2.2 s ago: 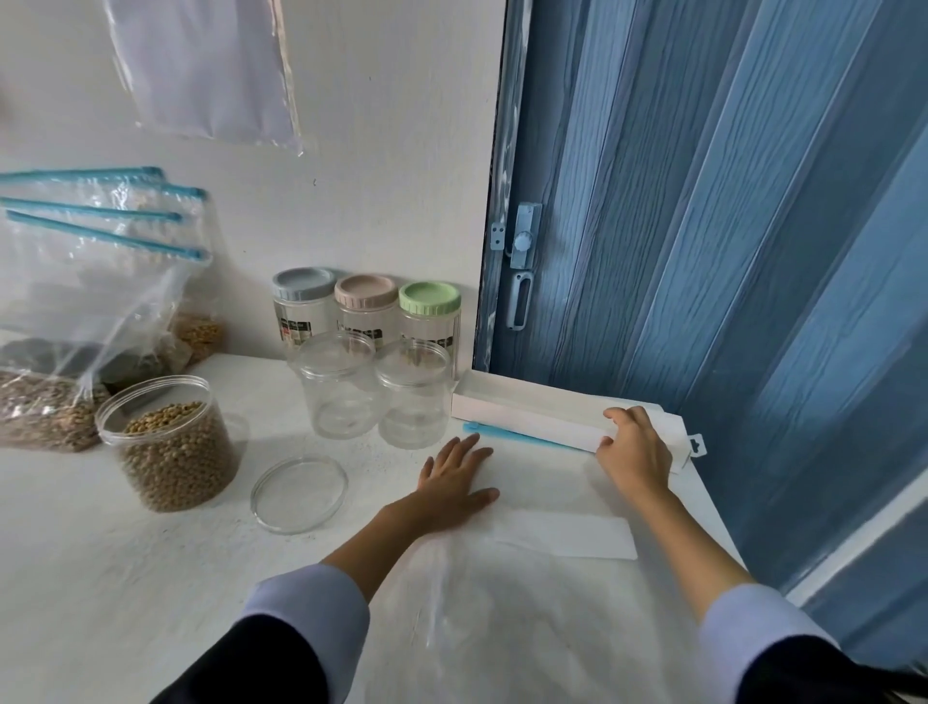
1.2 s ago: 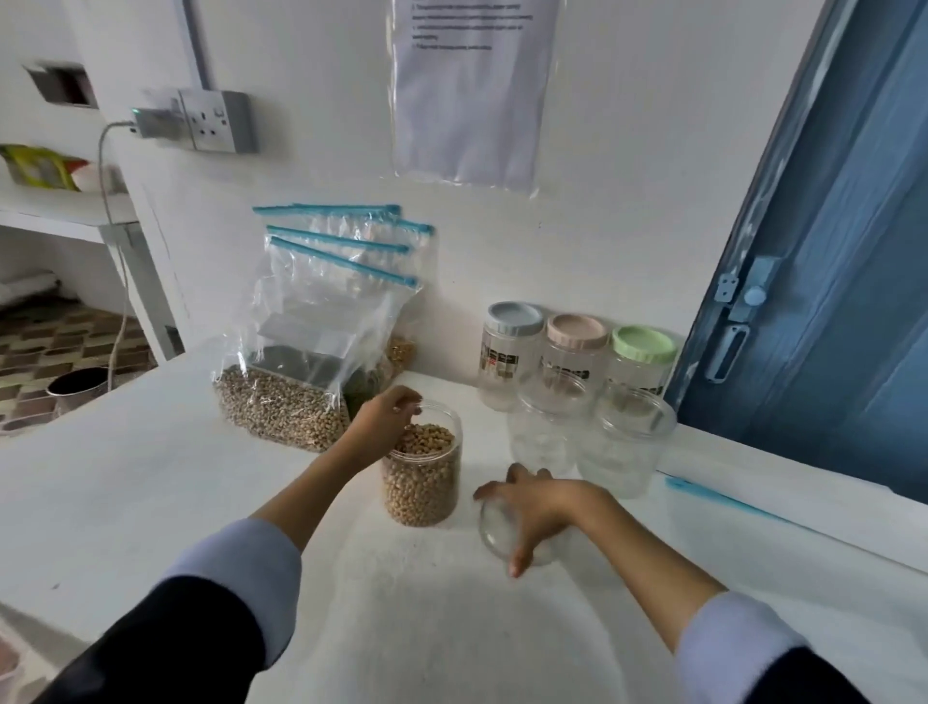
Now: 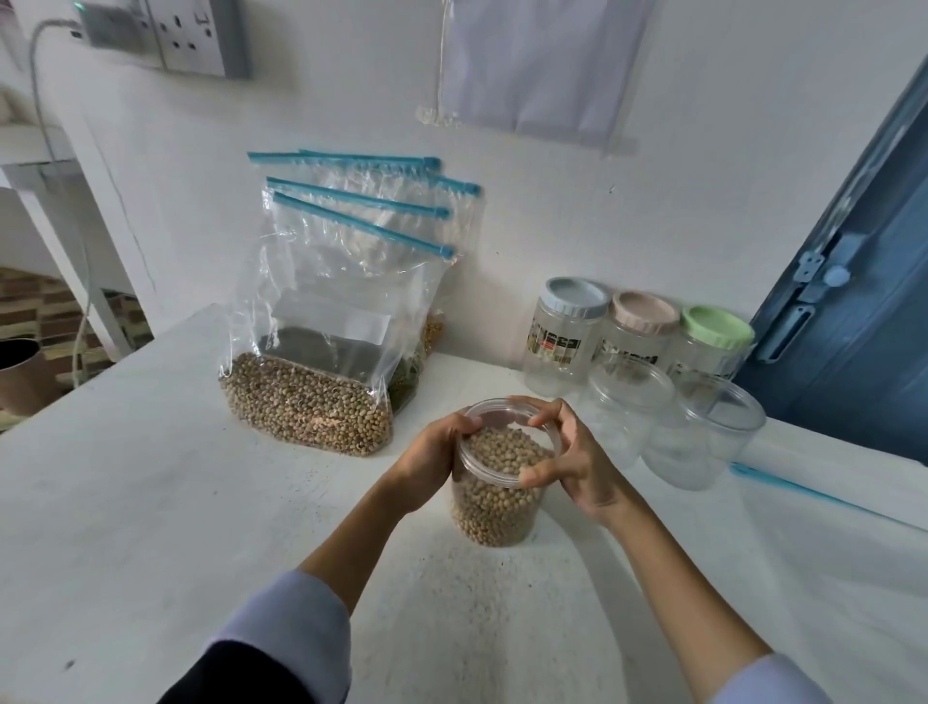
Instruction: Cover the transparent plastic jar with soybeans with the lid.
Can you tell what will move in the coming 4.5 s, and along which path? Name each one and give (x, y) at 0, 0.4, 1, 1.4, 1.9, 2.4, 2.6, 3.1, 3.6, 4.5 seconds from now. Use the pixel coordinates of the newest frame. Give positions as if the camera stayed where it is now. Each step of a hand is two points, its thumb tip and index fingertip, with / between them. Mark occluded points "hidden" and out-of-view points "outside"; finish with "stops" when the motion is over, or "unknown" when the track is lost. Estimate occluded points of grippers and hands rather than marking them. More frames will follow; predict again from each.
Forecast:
clear plastic jar full of soybeans: (500, 485) (500, 487) (497, 495) (502, 505) (511, 503) (526, 501) (526, 504) (527, 547) (548, 521) (547, 552)
clear round lid of the full jar: (508, 438) (509, 441) (500, 450) (508, 458) (519, 453) (536, 448) (535, 447) (535, 491) (558, 466) (558, 502)
left hand: (483, 423)/(510, 418) (498, 442)/(506, 411) (503, 521)/(500, 427) (491, 527)/(512, 449) (524, 528)/(508, 427) (547, 527)/(514, 428) (551, 513)/(522, 425) (528, 561)/(552, 472) (522, 506)/(528, 451) (535, 572)/(566, 487)
right hand: (526, 492)/(530, 427) (525, 488)/(525, 421) (460, 500)/(449, 420) (477, 520)/(449, 443) (457, 428)/(509, 407) (477, 447)/(491, 413) (478, 440)/(495, 409) (492, 539)/(480, 481) (502, 477)/(504, 431) (520, 553)/(494, 493)

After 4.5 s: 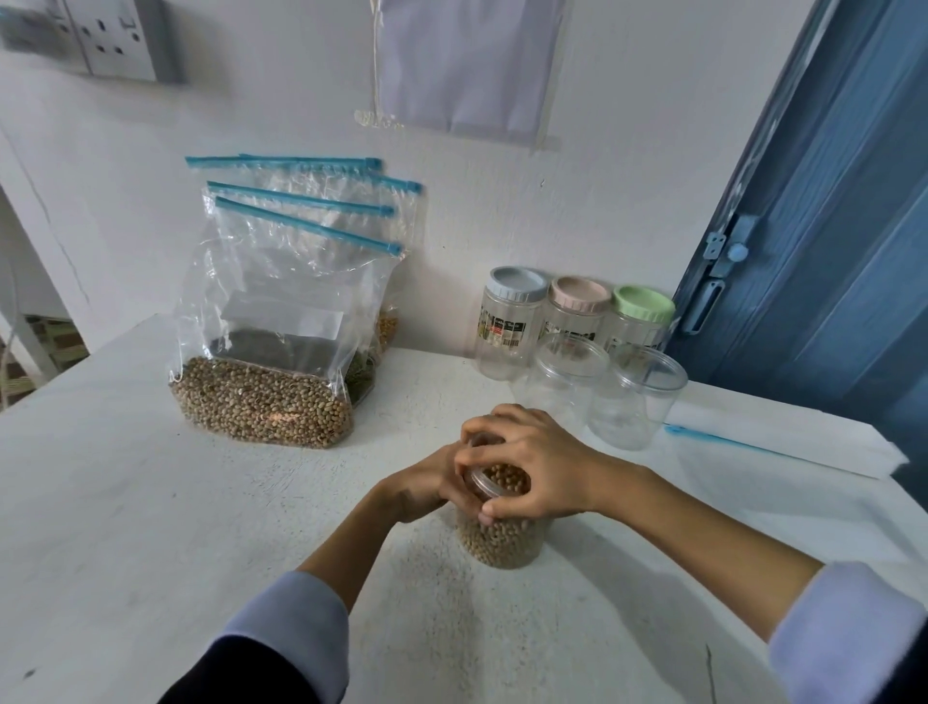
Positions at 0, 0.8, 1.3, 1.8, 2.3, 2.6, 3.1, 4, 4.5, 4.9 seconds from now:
clear plastic jar full of soybeans: (503, 512) (512, 509) (510, 508) (510, 513) (514, 506) (512, 507) (580, 499) (659, 453) stops
clear round lid of the full jar: (509, 463) (523, 462) (518, 462) (524, 463) (526, 460) (522, 459) (590, 454) (677, 426) stops
second clear plastic jar: (563, 382) (563, 382) (563, 382) (563, 382) (563, 382) (563, 382) (563, 382) (574, 387) (450, 407) (430, 414)
clear round lid of the second jar: (571, 356) (571, 356) (571, 356) (571, 356) (571, 356) (571, 356) (571, 356) (575, 356) (449, 373) (432, 379)
left hand: (491, 526)/(516, 452) (508, 533)/(523, 450) (501, 530)/(524, 447) (502, 537)/(522, 449) (513, 535)/(513, 440) (513, 534)/(513, 437) (613, 523)/(573, 436) (568, 447)/(540, 414) (469, 434)/(426, 357) (441, 447)/(429, 385)
right hand: (475, 507)/(451, 462) (507, 413)/(528, 399) (498, 496)/(511, 393) (506, 523)/(542, 409) (523, 520)/(520, 398) (503, 510)/(506, 388) (558, 481)/(567, 413) (570, 377)/(577, 342) (397, 380)/(434, 353) (378, 382)/(395, 358)

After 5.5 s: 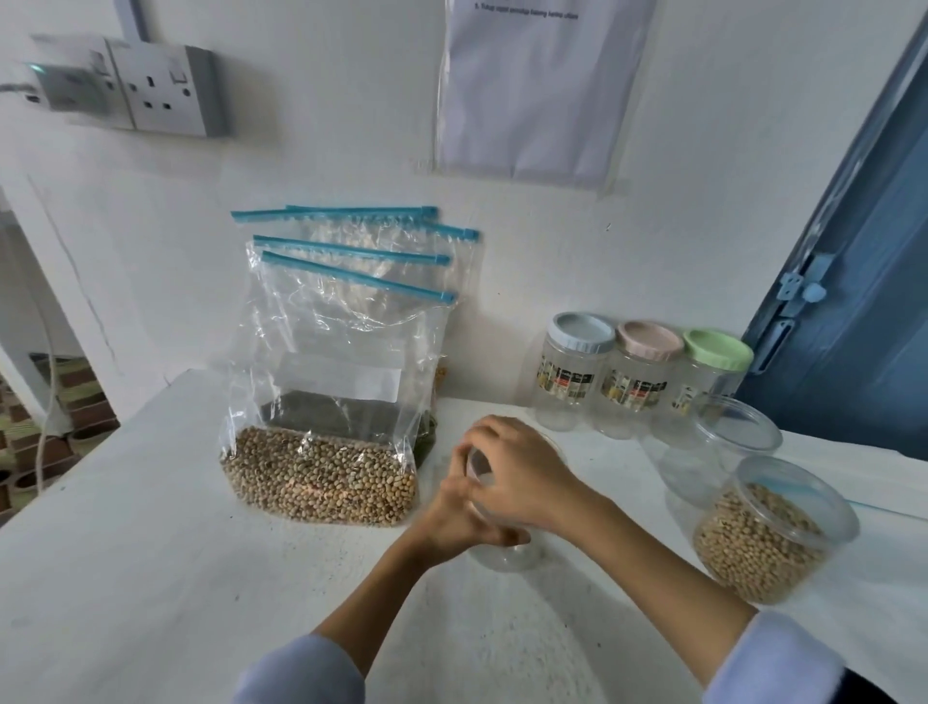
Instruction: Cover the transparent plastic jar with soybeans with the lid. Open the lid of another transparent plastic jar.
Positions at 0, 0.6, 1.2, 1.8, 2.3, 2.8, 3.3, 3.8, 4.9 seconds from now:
clear round lid of the second jar: (512, 463) (520, 460) (575, 401) (586, 519) stops
left hand: (524, 535)/(509, 451) (532, 511)/(503, 471) (532, 544)/(494, 452) (551, 550)/(491, 452) (464, 524)/(450, 430) (388, 328)/(394, 321) (389, 293)/(397, 288) (423, 242)/(427, 228) (278, 249)/(278, 242)
right hand: (438, 473)/(460, 455) (435, 472)/(463, 492) (541, 394)/(536, 344) (591, 517)/(613, 500) (579, 430)/(587, 425) (473, 296)/(460, 300) (455, 297)/(441, 296) (434, 260)/(434, 264) (454, 325)/(466, 327)

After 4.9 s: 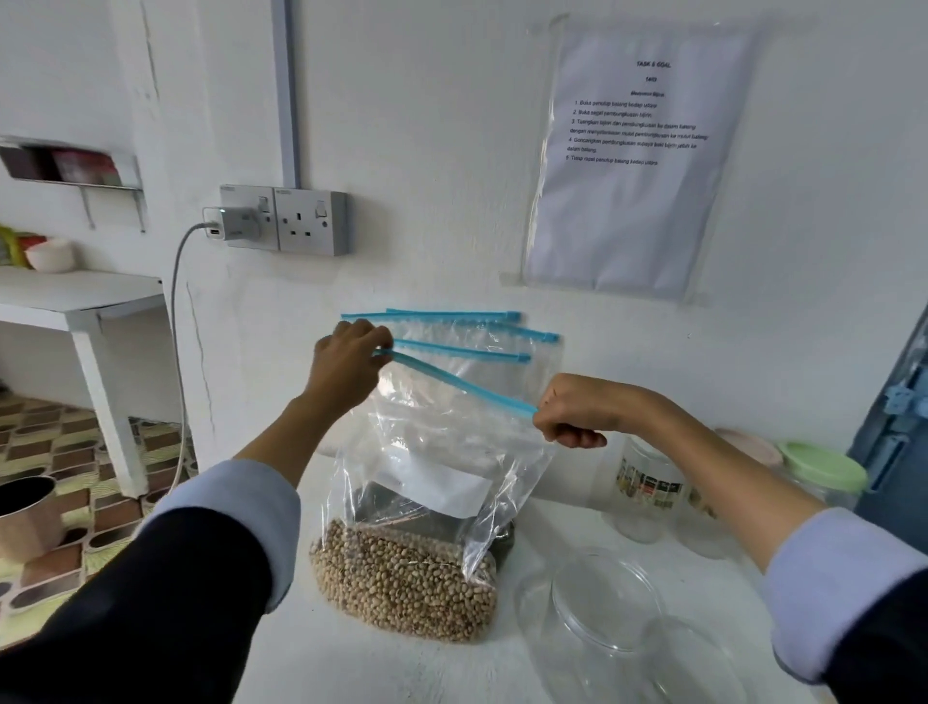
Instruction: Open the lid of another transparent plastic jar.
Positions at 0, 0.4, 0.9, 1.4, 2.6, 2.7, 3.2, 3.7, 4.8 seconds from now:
blue-zip plastic bag of soybeans: (428, 496) (420, 507) (417, 513) (417, 498) (426, 506) (425, 503) (447, 483) (469, 482) (502, 389)
left hand: (385, 351)/(385, 345) (367, 365)/(334, 342) (416, 399)/(419, 416) (363, 411)/(355, 427) (392, 403)/(383, 460) (331, 432)/(337, 482) (342, 514)/(335, 553) (329, 502)/(359, 524) (320, 330)/(326, 314)
right hand: (548, 430)/(564, 435) (534, 466)/(549, 474) (414, 397)/(460, 436) (472, 370)/(479, 395) (375, 368)/(387, 367) (382, 355)/(388, 374) (410, 320)/(412, 336) (487, 325)/(485, 339) (618, 245)/(608, 266)

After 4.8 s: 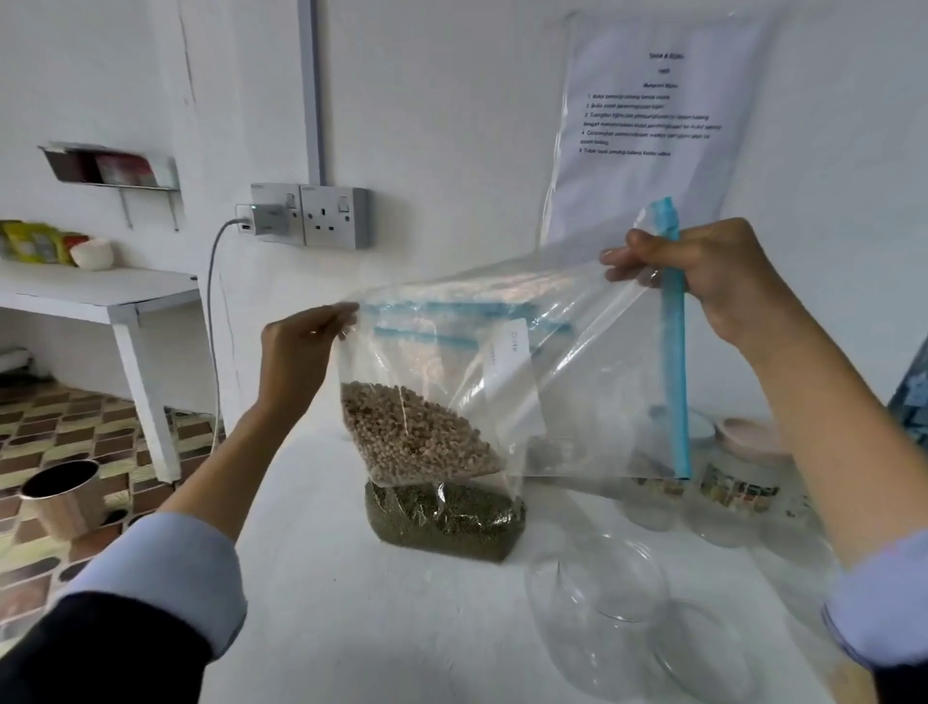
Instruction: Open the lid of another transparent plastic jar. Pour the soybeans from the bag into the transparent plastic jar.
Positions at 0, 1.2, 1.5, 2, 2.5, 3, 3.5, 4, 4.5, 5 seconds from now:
blue-zip plastic bag of soybeans: (510, 370) (535, 376) (525, 391) (500, 413) (500, 428) (504, 415) stops
left hand: (342, 317)/(348, 302) (374, 315)/(379, 296) (349, 288)/(368, 291) (314, 271)/(338, 296) (323, 252)/(351, 268) (327, 241)/(349, 257) (317, 229)/(343, 246) (328, 222)/(354, 233) (316, 214)/(349, 226) (299, 220)/(331, 233)
right hand: (623, 234)/(613, 254) (648, 215)/(631, 239) (670, 255)/(648, 285) (672, 319)/(646, 340) (691, 363)/(659, 384) (700, 354)/(678, 371) (692, 347)/(675, 367) (689, 353)/(675, 373) (690, 351)/(679, 370) (682, 347)/(671, 364)

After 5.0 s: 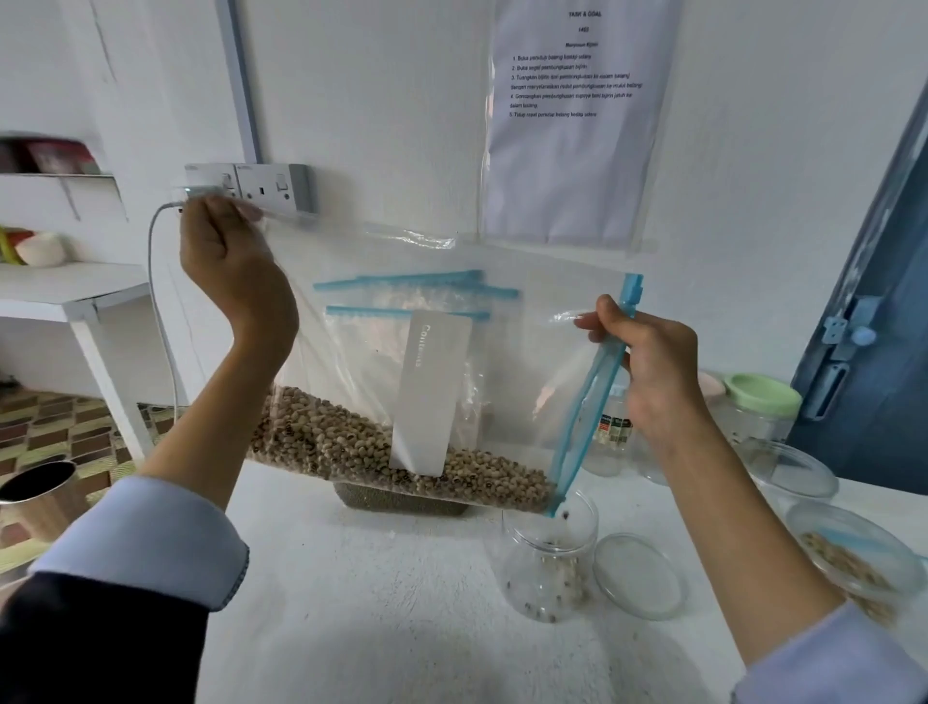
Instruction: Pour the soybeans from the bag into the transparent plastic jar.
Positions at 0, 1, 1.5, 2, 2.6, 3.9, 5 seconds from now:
left hand: (213, 198)/(244, 209) (206, 227)/(237, 237) (217, 243)/(244, 250) (223, 243)/(249, 251) (223, 243)/(248, 251) (227, 246)/(252, 253) (236, 215)/(261, 230)
right hand: (593, 300)/(582, 316) (576, 297)/(562, 315) (577, 300)/(563, 316) (581, 303)/(567, 321) (579, 300)/(565, 319) (590, 298)/(566, 317) (601, 301)/(578, 319)

